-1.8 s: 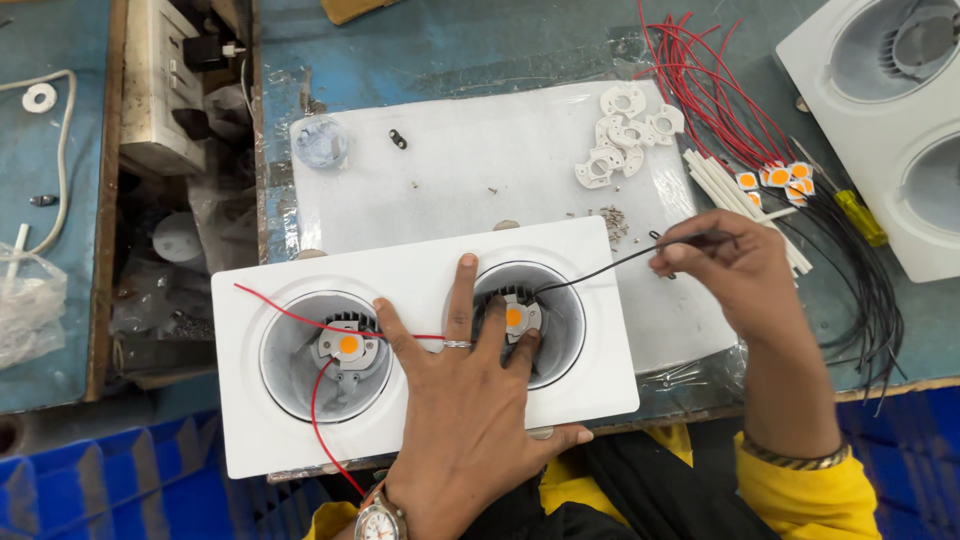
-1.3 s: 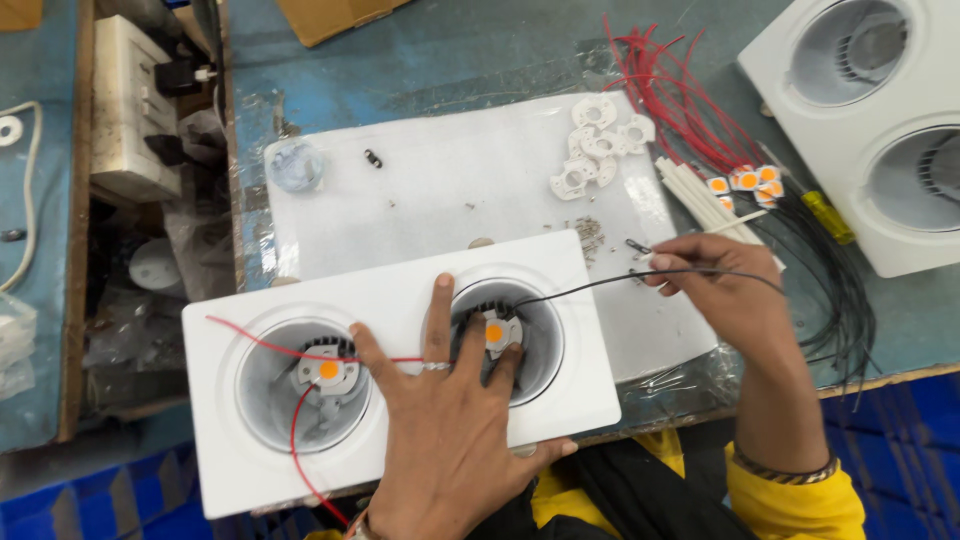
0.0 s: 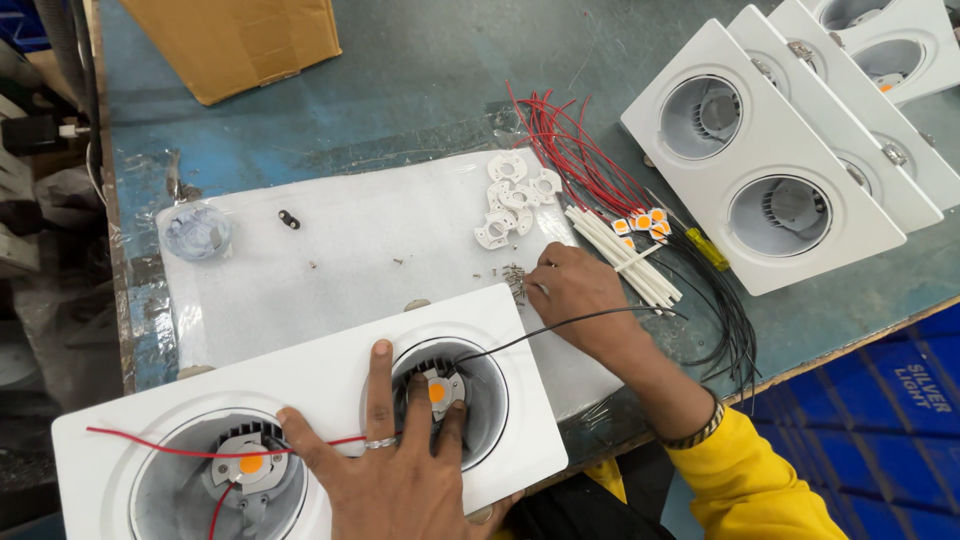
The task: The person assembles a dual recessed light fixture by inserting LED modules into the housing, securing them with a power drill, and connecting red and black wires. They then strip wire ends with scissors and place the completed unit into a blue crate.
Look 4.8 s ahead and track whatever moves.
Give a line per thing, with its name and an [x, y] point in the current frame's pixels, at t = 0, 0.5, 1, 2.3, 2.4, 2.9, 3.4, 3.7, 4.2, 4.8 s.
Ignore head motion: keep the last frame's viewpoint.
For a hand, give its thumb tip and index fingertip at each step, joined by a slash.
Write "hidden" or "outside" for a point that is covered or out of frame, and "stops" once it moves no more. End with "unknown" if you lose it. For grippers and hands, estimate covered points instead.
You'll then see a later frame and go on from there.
green electric screwdriver: hidden hidden hidden outside [523, 2] [547, 318] [533, 328] [524, 345] [518, 349] [671, 148]
left hand: [504, 494]/[453, 396] [530, 477]/[446, 399] [491, 503]/[431, 452] [491, 516]/[420, 443] [489, 510]/[421, 451] [493, 499]/[426, 453] [496, 491]/[430, 458] [497, 488]/[432, 452] [502, 492]/[432, 462] [499, 478]/[443, 395]
right hand: [527, 285]/[532, 283] [651, 226]/[653, 216] [456, 395]/[467, 389] outside outside [800, 315]/[582, 224] [784, 309]/[555, 241] [756, 354]/[535, 274] [750, 363]/[528, 287] [734, 152]/[641, 129]

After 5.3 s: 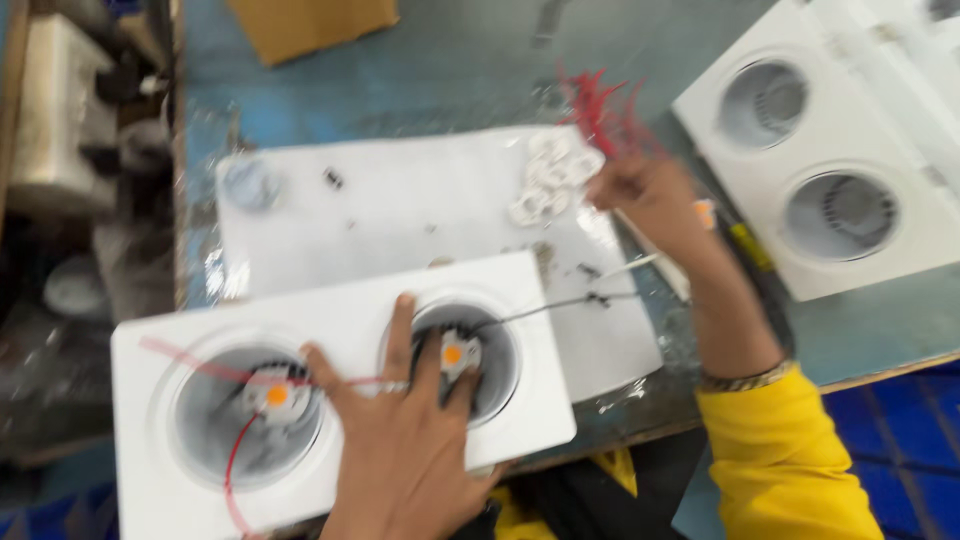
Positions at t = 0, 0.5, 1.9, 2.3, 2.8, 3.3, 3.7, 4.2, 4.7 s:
left hand: [511, 462]/[471, 361] [474, 395]/[466, 375] [432, 492]/[374, 382] [433, 493]/[377, 382] [437, 492]/[394, 382] [411, 435]/[386, 382] [404, 433]/[383, 404] [402, 461]/[393, 418] [398, 479]/[396, 449]
right hand: [594, 191]/[595, 188] [568, 233]/[570, 226] [447, 380]/[442, 368] [463, 371]/[440, 363] [448, 372]/[440, 357] [483, 384]/[466, 377] [483, 378]/[472, 366] [464, 378]/[462, 362] [469, 377]/[461, 354]

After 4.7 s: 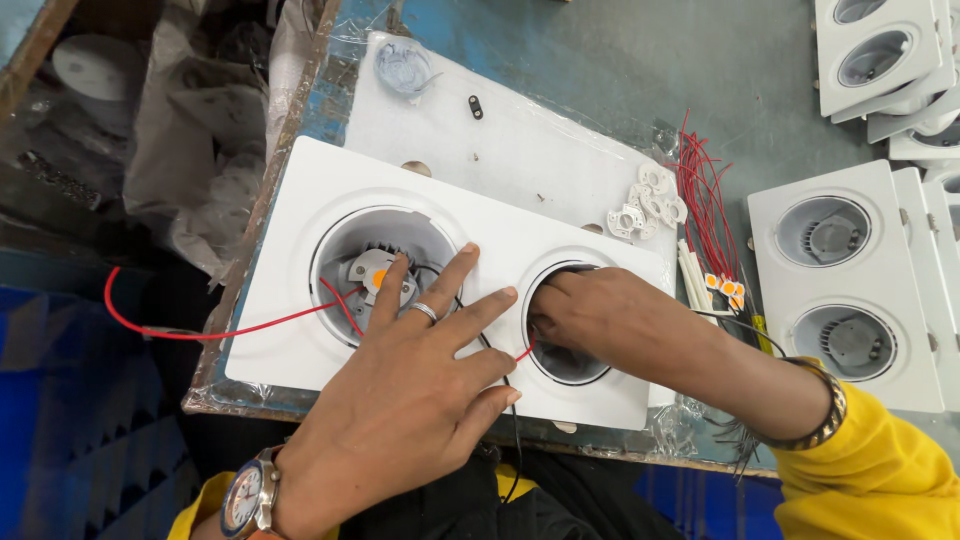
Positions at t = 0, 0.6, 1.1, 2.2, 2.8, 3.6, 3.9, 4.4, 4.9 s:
white dual recessed light housing: [468, 293] [468, 293] [468, 293] [468, 293] [468, 293] [468, 293] [464, 274] [480, 295] [472, 298]
green electric screwdriver: hidden [935, 71] [901, 0] [815, 300] [805, 305] [818, 241] [950, 180] hidden hidden
red and black LED wire pair: [678, 304] [678, 304] [678, 304] [678, 304] [678, 304] [678, 304] [678, 304] [676, 258] [579, 276]
left hand: [507, 404]/[505, 376] [491, 388]/[494, 370] [495, 384]/[495, 374] [508, 373]/[505, 361] [500, 373]/[506, 356] [508, 384]/[515, 366] [577, 265]/[577, 187] [592, 245]/[552, 214] [575, 232]/[537, 210]
right hand: [551, 340]/[552, 317] [737, 177]/[734, 139] outside outside/[776, 277] [951, 395]/[720, 286] outside/[736, 238] [894, 212]/[787, 169] [587, 284]/[601, 256] [612, 300]/[608, 268]

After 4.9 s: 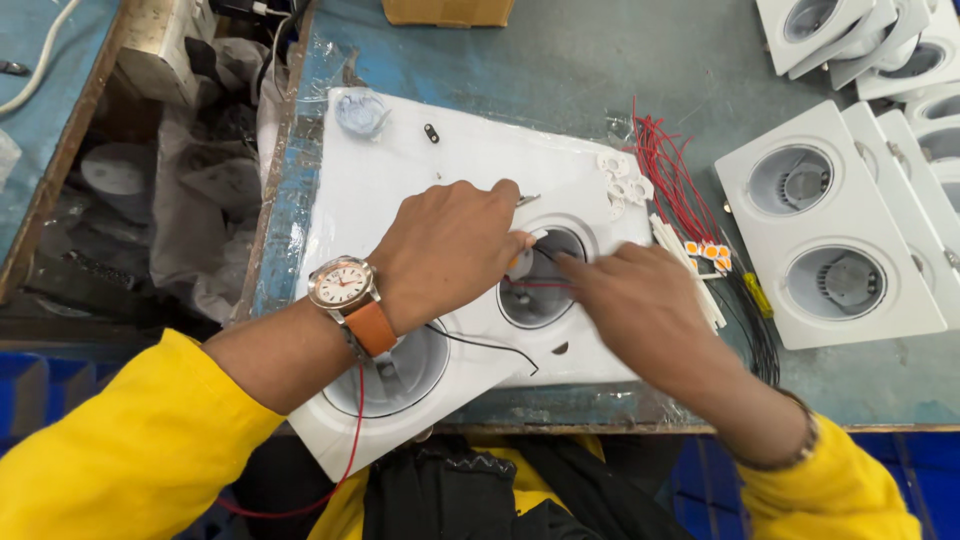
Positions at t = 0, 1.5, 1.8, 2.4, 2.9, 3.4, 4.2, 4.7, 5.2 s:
white dual recessed light housing: [458, 318] [465, 326] [467, 324] [468, 322] [468, 318] [465, 306] [457, 301] [460, 309] [466, 295]
red and black LED wire pair: [547, 280] [539, 295] [538, 294] [530, 288] [549, 290] [560, 283] [575, 369] [593, 408] [544, 318]
left hand: [526, 241]/[491, 228] [528, 241]/[499, 232] [528, 242]/[499, 231] [526, 237]/[498, 230] [532, 232]/[508, 222] [538, 221]/[513, 205] [531, 216]/[504, 195] [531, 222]/[504, 199] [418, 275]/[382, 224]
right hand: [581, 297]/[572, 268] [549, 311]/[543, 299] [554, 312]/[545, 305] [551, 299]/[524, 284] [551, 306]/[536, 296] [553, 301]/[541, 291] [565, 393]/[577, 406] [608, 471]/[617, 461] [627, 372]/[614, 341]

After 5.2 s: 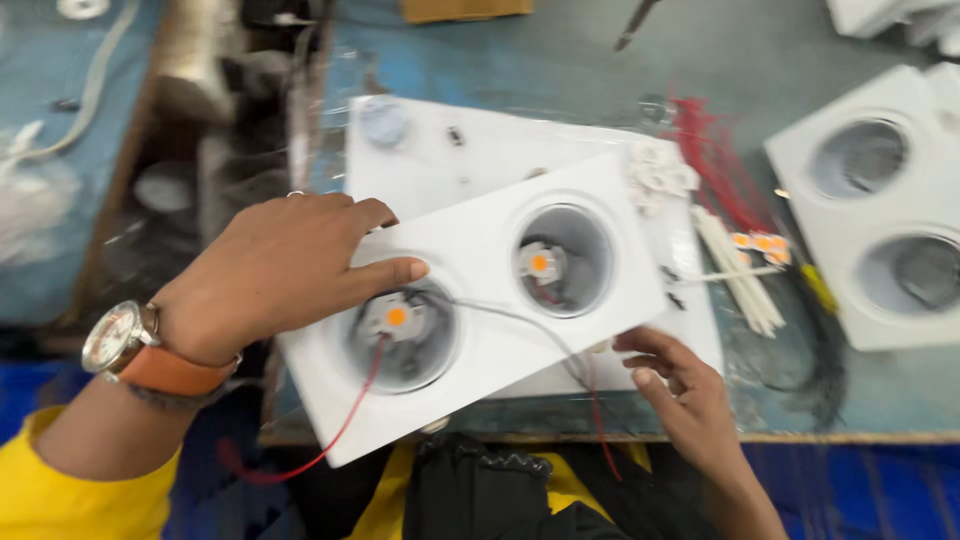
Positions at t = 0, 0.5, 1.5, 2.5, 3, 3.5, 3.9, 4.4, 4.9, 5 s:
white dual recessed light housing: [480, 293] [490, 271] [491, 277] [481, 281] [476, 286] [466, 292] [472, 299] [457, 295] stops
red and black LED wire pair: [330, 445] [508, 294] [471, 461] [463, 462] [470, 348] [487, 364] [425, 343] [413, 348] stops
left hand: [423, 275]/[393, 227] [437, 332]/[415, 257] [452, 344]/[451, 286] [431, 329]/[426, 273] [422, 328]/[416, 267] [382, 314]/[385, 256] [401, 311]/[414, 253] [388, 313]/[408, 249] stops
right hand: [644, 367]/[633, 336] [604, 253]/[591, 220] [522, 360]/[524, 358] [487, 357]/[491, 351] [613, 360]/[581, 335] [608, 401]/[601, 390] [470, 353]/[459, 345] [469, 357]/[436, 353] [461, 355]/[434, 351] [459, 354]/[437, 351]

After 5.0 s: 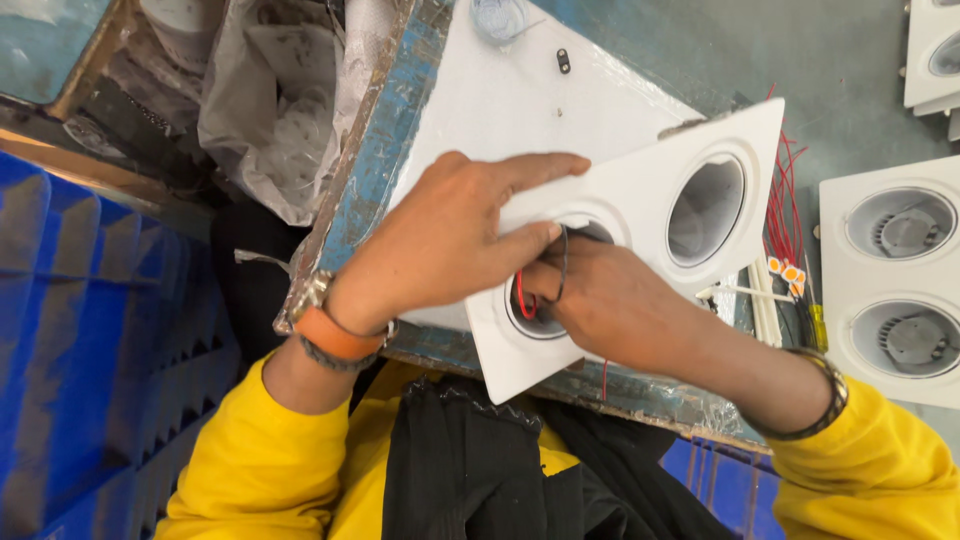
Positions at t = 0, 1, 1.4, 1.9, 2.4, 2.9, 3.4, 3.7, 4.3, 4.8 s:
white dual recessed light housing: [633, 243] [626, 195] [637, 207] [623, 189] [620, 184] [634, 223] [631, 197] [624, 179] [604, 201] [753, 177]
red and black LED wire pair: [540, 288] [549, 229] [559, 261] [519, 231] [539, 388] [555, 383] [552, 375] [585, 342] [583, 341] [572, 275]
left hand: [540, 231]/[575, 160] [547, 172]/[540, 136] [601, 189]/[569, 128] [598, 170]/[542, 106] [547, 154]/[533, 70] [569, 187]/[560, 98] [589, 138]/[557, 121] [528, 137]/[531, 140] [504, 148]/[519, 138] [656, 220]/[639, 233]
right hand: [556, 303]/[535, 291] [567, 276]/[562, 269] [584, 291]/[578, 267] [532, 320]/[519, 324] [555, 458]/[561, 455] [594, 391]/[584, 375] [599, 350]/[586, 313] [571, 312]/[607, 233] [581, 291]/[557, 288] [596, 304]/[568, 307]

